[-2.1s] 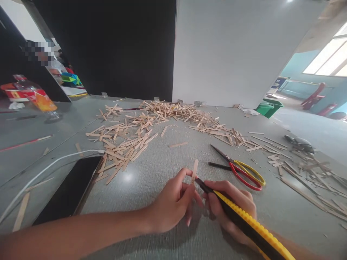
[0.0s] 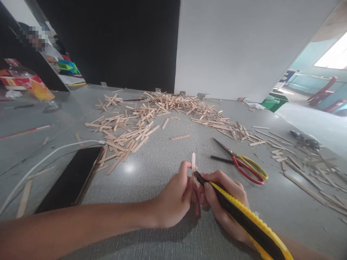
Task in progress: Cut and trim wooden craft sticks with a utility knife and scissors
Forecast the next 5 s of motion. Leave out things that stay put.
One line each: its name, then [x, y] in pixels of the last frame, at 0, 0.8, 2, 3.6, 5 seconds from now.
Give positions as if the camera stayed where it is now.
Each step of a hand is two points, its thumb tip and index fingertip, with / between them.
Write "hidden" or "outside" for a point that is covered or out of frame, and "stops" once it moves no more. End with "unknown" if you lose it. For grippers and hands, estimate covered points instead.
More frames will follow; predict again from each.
yellow and black utility knife: [241, 217] [249, 202] [251, 203] [256, 193] hidden
right hand: [203, 185]/[203, 188] [208, 178]/[203, 181] [209, 176]/[207, 184] [214, 175]/[206, 171] unknown

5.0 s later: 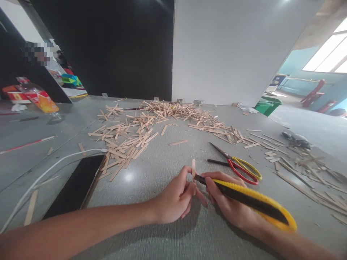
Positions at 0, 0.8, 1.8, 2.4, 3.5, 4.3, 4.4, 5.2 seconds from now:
yellow and black utility knife: hidden [235, 174] [239, 208] [233, 205] [228, 207] [227, 205] [228, 205] [224, 206]
wooden craft stick: [194, 170] [194, 171] [204, 184] [204, 184] [202, 184] [202, 185] [202, 186] [200, 184]
left hand: [201, 180]/[198, 184] [198, 181]/[200, 182] [203, 187]/[207, 197] [199, 189]/[203, 197] [196, 189]/[195, 196] [199, 189]/[203, 194] [197, 190]/[201, 198] [186, 190]/[191, 195]

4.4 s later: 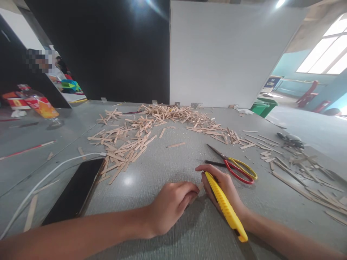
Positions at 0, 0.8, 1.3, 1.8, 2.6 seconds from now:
yellow and black utility knife: [223, 204] [220, 205] [224, 198] [221, 205] [225, 196]
wooden craft stick: [199, 187] [197, 185] [195, 175] [192, 182] [191, 150]
left hand: [194, 191]/[198, 198] [184, 191]/[189, 196] [186, 172]/[189, 177] [195, 183]/[195, 190] [182, 165]/[184, 183]
right hand: [204, 183]/[195, 174] [200, 183]/[194, 173] [203, 169]/[201, 165] [200, 176]/[196, 169] [202, 169]/[196, 168]

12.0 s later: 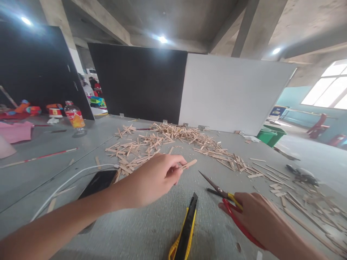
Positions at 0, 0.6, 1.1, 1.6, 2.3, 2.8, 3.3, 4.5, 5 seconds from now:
yellow and black utility knife: [186, 231] [186, 231] [198, 240] [211, 243] [217, 242] [221, 241] [229, 237] hidden hidden
scissors with red and yellow handles: [229, 201] [219, 206] stops
wooden craft stick: [188, 165] [195, 188] [192, 182] [210, 190] [195, 192] [194, 180] [197, 180] [213, 194] [215, 203]
left hand: [183, 171]/[180, 183] [197, 187]/[193, 191] [204, 176]/[195, 177] [202, 192]/[204, 193] [206, 192]/[188, 191] [206, 196]/[202, 183] [200, 181]/[201, 188] [231, 209]/[219, 188] [216, 204]/[231, 232]
right hand: [221, 200]/[236, 216] [214, 218]/[192, 205] [205, 235]/[193, 229] [216, 239]/[205, 230] [211, 230]/[205, 226] [214, 227]/[205, 214] [219, 223]/[213, 215] unknown

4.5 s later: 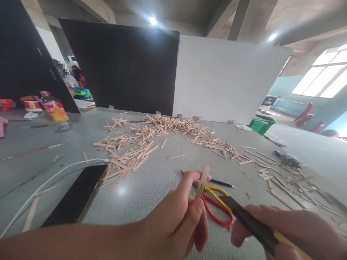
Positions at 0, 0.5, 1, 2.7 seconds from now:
wooden craft stick: [202, 183] [205, 192] [194, 187] [191, 189]
left hand: [218, 197]/[209, 177] [205, 193]/[220, 217] [203, 196]/[205, 193] [194, 202]/[197, 191]

